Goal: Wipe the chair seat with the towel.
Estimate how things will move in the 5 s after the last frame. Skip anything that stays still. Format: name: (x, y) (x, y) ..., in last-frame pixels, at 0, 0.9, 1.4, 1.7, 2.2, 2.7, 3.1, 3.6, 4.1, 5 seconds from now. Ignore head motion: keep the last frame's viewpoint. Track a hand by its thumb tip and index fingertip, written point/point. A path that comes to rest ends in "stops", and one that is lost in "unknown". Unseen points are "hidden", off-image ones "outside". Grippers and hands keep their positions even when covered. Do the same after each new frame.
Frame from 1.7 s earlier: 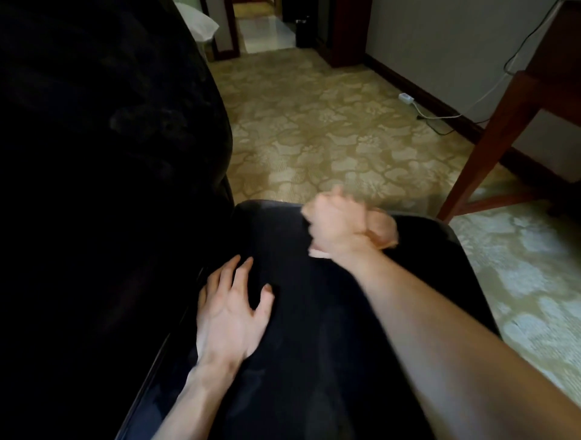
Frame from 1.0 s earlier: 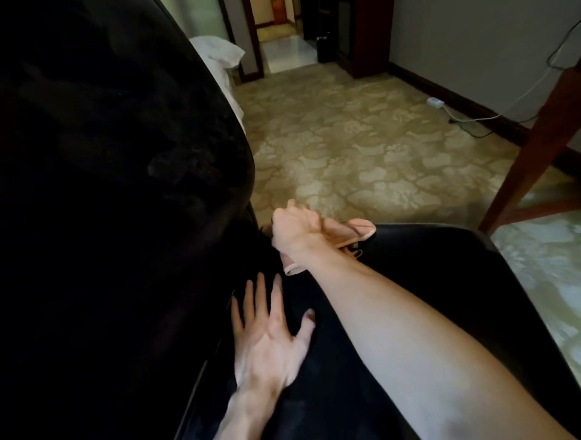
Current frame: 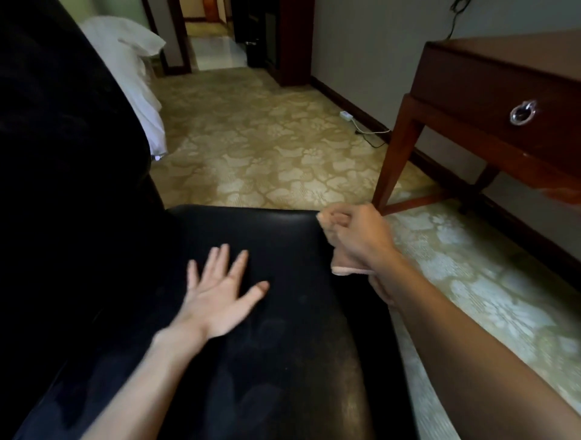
peach towel: (350, 254) (367, 235) (413, 311) (326, 222) (150, 261) (136, 303) (176, 407) (260, 302) outside (67, 426)
left hand: (260, 280)/(241, 245) (321, 274)/(295, 238) (320, 273)/(294, 238) (305, 283)/(311, 267) (132, 275)/(108, 263) (83, 283)/(99, 291) (99, 330)/(122, 337) outside/(79, 399) outside/(78, 388) outside/(26, 414)
right hand: (323, 217)/(322, 215) (357, 202)/(357, 215) (377, 276)/(381, 281) (327, 189)/(328, 200) (170, 248)/(170, 219) (136, 330)/(136, 265) (184, 434)/(163, 380) (236, 333)/(249, 278) outside/(172, 416) outside/(103, 353)

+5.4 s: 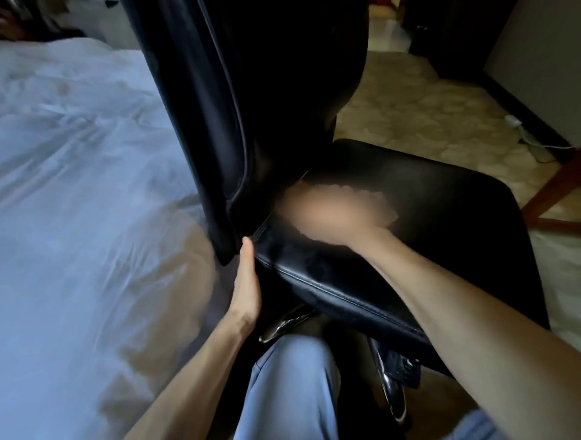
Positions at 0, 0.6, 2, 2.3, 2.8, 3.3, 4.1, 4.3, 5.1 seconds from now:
peach towel: (331, 209) (297, 223) (356, 272) (349, 286) (411, 296) (351, 291) (433, 318) (455, 324) (467, 303)
black leather swivel chair: (313, 186) (322, 181) (351, 170) (376, 167) (394, 171) (415, 172) (448, 180) (458, 180) (485, 192)
left hand: (251, 234)/(271, 230) (236, 208)/(267, 217) (311, 197)/(291, 202) (312, 188)/(294, 208) (323, 230)/(316, 242) (308, 247)/(276, 229) (394, 240)/(364, 215) (390, 233)/(367, 212) (402, 212)/(388, 213)
right hand: (295, 222)/(305, 203) (284, 239)/(266, 219) (324, 340)/(320, 330) (357, 312)/(343, 286) (434, 328)/(409, 313) (358, 331)/(352, 330) (468, 362)/(450, 351) (503, 384)/(481, 360) (485, 344)/(486, 299)

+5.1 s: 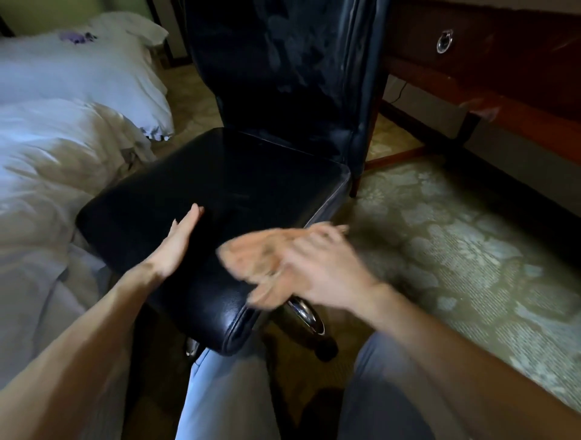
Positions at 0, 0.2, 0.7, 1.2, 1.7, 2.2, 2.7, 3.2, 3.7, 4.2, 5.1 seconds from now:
peach towel: (271, 261) (354, 205) (326, 207) (274, 215) (325, 193) (293, 199) (232, 253) (344, 200) (343, 208) (299, 258) (317, 312)
left hand: (195, 208)/(205, 210) (212, 217)/(206, 209) (209, 229)/(199, 210) (202, 229)/(198, 211) (204, 230)/(199, 210) (211, 231)/(202, 210) (209, 238)/(200, 212) (215, 232)/(203, 212) (228, 232)/(216, 216) (242, 229)/(223, 214) (255, 225)/(232, 214)
right hand: (294, 287)/(282, 251) (357, 225)/(367, 192) (315, 209)/(335, 196) (269, 231)/(286, 204) (308, 197)/(332, 170) (286, 204)/(301, 173) (217, 262)/(231, 233) (339, 186)/(353, 178) (340, 204)/(341, 203) (290, 273)/(295, 255) (310, 322)/(311, 309)

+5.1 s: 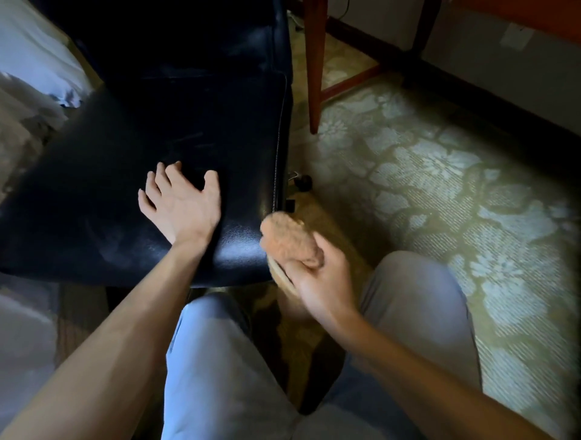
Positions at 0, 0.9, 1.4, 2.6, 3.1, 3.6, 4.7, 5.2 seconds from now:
peach towel: (290, 252) (306, 161) (241, 236) (235, 221) (217, 117) (236, 171) (175, 65) (212, 85)
black leather swivel chair: (191, 98) (192, 104) (222, 106) (233, 107) (203, 98) (209, 120) (210, 98) (241, 95)
left hand: (204, 173)/(174, 167) (206, 178)/(181, 165) (226, 186)/(214, 169) (218, 214)/(195, 183) (215, 220)/(187, 187) (211, 225)/(184, 188) (150, 17)/(141, 33) unknown
right hand: (284, 264)/(284, 251) (304, 154)/(331, 143) (217, 239)/(255, 220) (235, 217)/(247, 177) (199, 139)/(202, 108) (216, 191)/(239, 178) (312, 72)/(327, 71) (317, 90)/(324, 86)

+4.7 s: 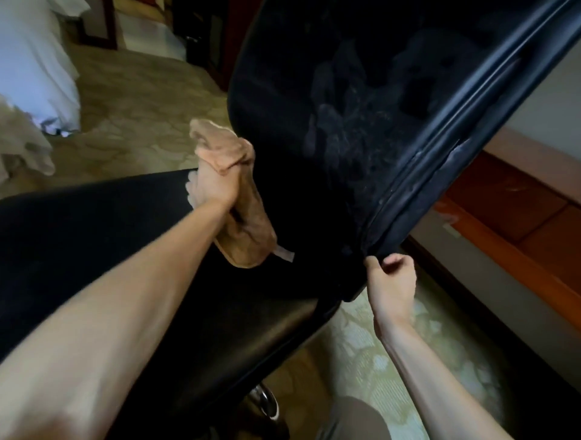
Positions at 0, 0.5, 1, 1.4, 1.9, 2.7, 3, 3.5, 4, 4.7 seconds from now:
peach towel: (238, 195) (266, 222) (293, 249) (340, 292) (306, 131) (334, 214) (334, 143) (450, 75) (346, 249) (517, 119)
black leather swivel chair: (263, 236) (278, 228) (273, 224) (283, 238) (295, 255) (286, 220) (286, 226) (306, 223) (305, 238) (329, 266)
right hand: (370, 258)/(383, 263) (355, 258)/(360, 255) (351, 292)/(361, 267) (362, 311)/(367, 273) (391, 280)/(394, 253) (400, 237)/(413, 208) (398, 242)/(406, 211) (391, 245)/(405, 212) (391, 255)/(412, 217) (400, 292)/(419, 236)

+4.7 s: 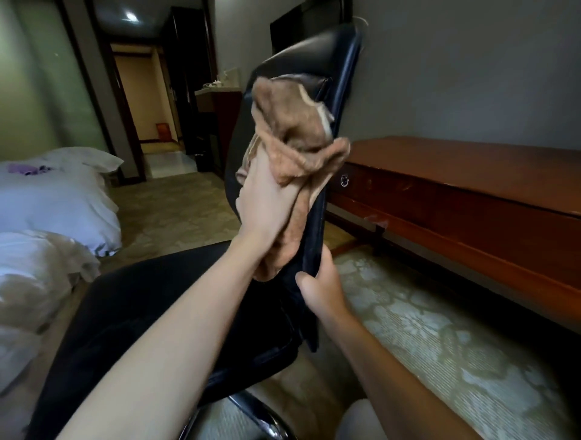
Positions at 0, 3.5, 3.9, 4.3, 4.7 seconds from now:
peach towel: (292, 163) (273, 300) (286, 322) stops
left hand: (308, 169)/(271, 137) (291, 300)/(286, 291) (300, 327)/(302, 326) unknown
right hand: (298, 279)/(310, 240) (321, 245)/(313, 242) (320, 245)/(312, 239) (330, 249)/(315, 241) (327, 251)/(316, 243)

